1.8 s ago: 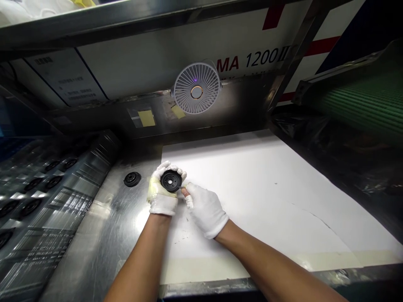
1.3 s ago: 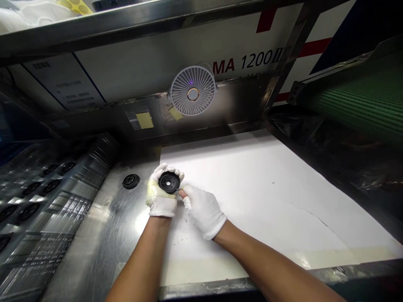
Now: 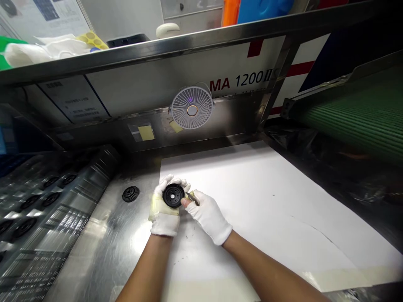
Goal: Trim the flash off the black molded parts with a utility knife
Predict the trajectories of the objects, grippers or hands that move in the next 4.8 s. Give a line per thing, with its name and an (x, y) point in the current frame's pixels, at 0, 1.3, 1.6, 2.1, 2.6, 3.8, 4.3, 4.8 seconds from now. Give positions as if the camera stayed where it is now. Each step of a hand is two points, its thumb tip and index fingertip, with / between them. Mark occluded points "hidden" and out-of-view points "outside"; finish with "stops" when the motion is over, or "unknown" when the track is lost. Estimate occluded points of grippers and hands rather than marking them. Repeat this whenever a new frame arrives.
black round molded part: (173, 195) (183, 203) (170, 200) (171, 195) (176, 200) (172, 203) (170, 214) (167, 208)
utility knife: (192, 198) (204, 182) (204, 192) (200, 193) (201, 192) (205, 197) (204, 204) (205, 198)
left hand: (167, 181)/(170, 178) (179, 183)/(189, 176) (168, 180)/(180, 185) (175, 187)/(179, 179) (179, 199)/(179, 191) (177, 198)/(180, 189) (176, 210)/(183, 203) (173, 202)/(180, 193)
right hand: (184, 197)/(191, 204) (207, 184)/(201, 176) (203, 191)/(203, 194) (202, 193)/(196, 193) (196, 192)/(191, 180) (195, 199)/(188, 189) (196, 205)/(188, 196) (196, 203)/(188, 191)

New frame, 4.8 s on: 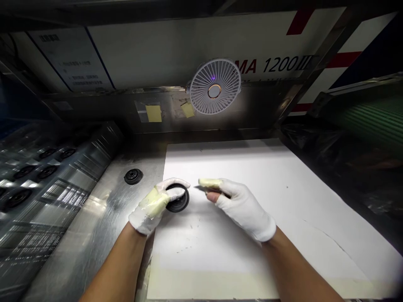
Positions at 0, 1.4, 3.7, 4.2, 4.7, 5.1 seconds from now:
black round molded part: (176, 197) (191, 195) hidden (110, 196) stops
black round molded part: hidden hidden hidden (250, 162) (207, 190) (181, 192)
utility knife: (210, 190) (207, 207) (238, 227) stops
left hand: (184, 192)/(191, 183) (189, 199)/(195, 182) unknown
right hand: (210, 195)/(201, 182) (205, 183)/(197, 186) unknown

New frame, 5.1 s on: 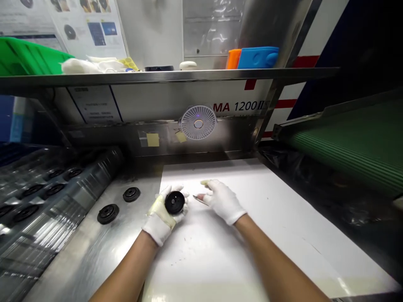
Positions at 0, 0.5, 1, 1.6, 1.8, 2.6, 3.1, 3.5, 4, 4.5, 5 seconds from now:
black round molded part: (174, 202) (172, 188) (174, 200) (172, 199) (176, 198) (173, 199) (171, 200) (171, 200) (172, 200) (173, 200) (170, 201)
utility knife: (201, 200) (202, 192) (188, 195) (184, 201) (189, 200) (185, 203) (186, 201) (185, 203) (187, 201) (186, 203) (177, 208)
left hand: (175, 185)/(181, 187) (172, 173)/(174, 176) (173, 186)/(175, 185) (168, 187)/(169, 185) (174, 188)/(177, 181) (172, 185)/(172, 182) (167, 181)/(168, 183) (168, 182)/(168, 184) (170, 183)/(169, 185) (170, 187)/(174, 181) (168, 183)/(167, 185)
right hand: (198, 196)/(200, 186) (206, 196)/(202, 195) (190, 200)/(191, 209) (182, 208)/(184, 215) (187, 205)/(187, 212) (182, 208)/(182, 214) (185, 206)/(185, 213) (185, 207)/(185, 214) (185, 207)/(185, 212) (184, 209)/(183, 214) (179, 212)/(180, 218)

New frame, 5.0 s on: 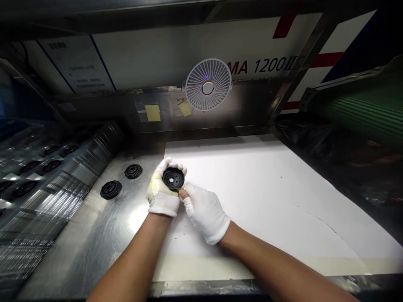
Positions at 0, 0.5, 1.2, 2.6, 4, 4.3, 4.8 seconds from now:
black round molded part: (173, 179) (173, 179) (175, 180) (173, 181) (166, 212) (168, 228) (170, 234)
utility knife: (181, 190) (186, 183) (189, 182) (187, 184) (183, 210) (179, 241) (187, 237)
left hand: (170, 160)/(169, 162) (171, 161)/(170, 160) (174, 162)/(176, 161) (172, 163)/(173, 161) (161, 185)/(163, 183) (163, 200)/(163, 199) (165, 206)/(166, 206)
right hand: (183, 190)/(184, 196) (190, 185)/(192, 193) (192, 185)/(193, 192) (189, 187)/(189, 192) (188, 213)/(189, 218) (184, 244)/(185, 250) (191, 240)/(190, 247)

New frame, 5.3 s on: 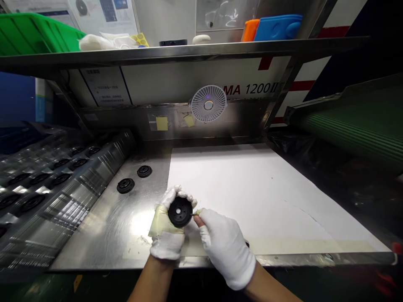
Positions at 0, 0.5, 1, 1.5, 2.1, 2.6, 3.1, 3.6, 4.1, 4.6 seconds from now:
black round molded part: (180, 211) (181, 218) (189, 242) (191, 239) (192, 239) (190, 234) (186, 227) (185, 224) (185, 220) (219, 255)
utility knife: (195, 215) (223, 211) (214, 225) (215, 223) (215, 224) (215, 225) (208, 229) (206, 239) (230, 225) (284, 287)
left hand: (177, 192)/(178, 190) (181, 223)/(183, 194) (185, 245)/(201, 202) (192, 236)/(203, 202) (192, 232)/(204, 203) (190, 234)/(200, 201) (186, 229)/(192, 197) (185, 229)/(187, 194) (177, 204)/(183, 191) (200, 222)/(211, 207)
right hand: (199, 219)/(198, 227) (221, 213)/(217, 211) (212, 230)/(207, 230) (215, 224)/(213, 228) (216, 224)/(215, 227) (215, 225)/(218, 232) (207, 230)/(213, 239) (205, 239)/(205, 244) (213, 225)/(213, 214) (278, 277)/(258, 263)

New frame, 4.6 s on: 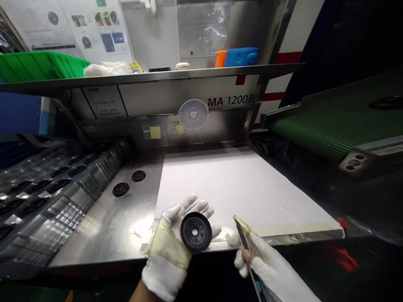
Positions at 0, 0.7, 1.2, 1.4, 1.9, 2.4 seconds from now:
black round molded part: (196, 232) (213, 254) (203, 212) (197, 213) (192, 209) (192, 210)
utility knife: (249, 256) (249, 268) (225, 219) (230, 206) (237, 201) (235, 205)
left hand: (181, 206)/(192, 197) (191, 227)/(208, 215) (192, 201)/(200, 196) (188, 197)/(201, 196) (184, 195)/(197, 196) (184, 195)/(197, 198)
right hand: (245, 249)/(232, 241) (230, 260)/(229, 282) (210, 214)/(208, 227) (217, 217)/(214, 202) (235, 196)/(237, 184) (234, 201)/(233, 188)

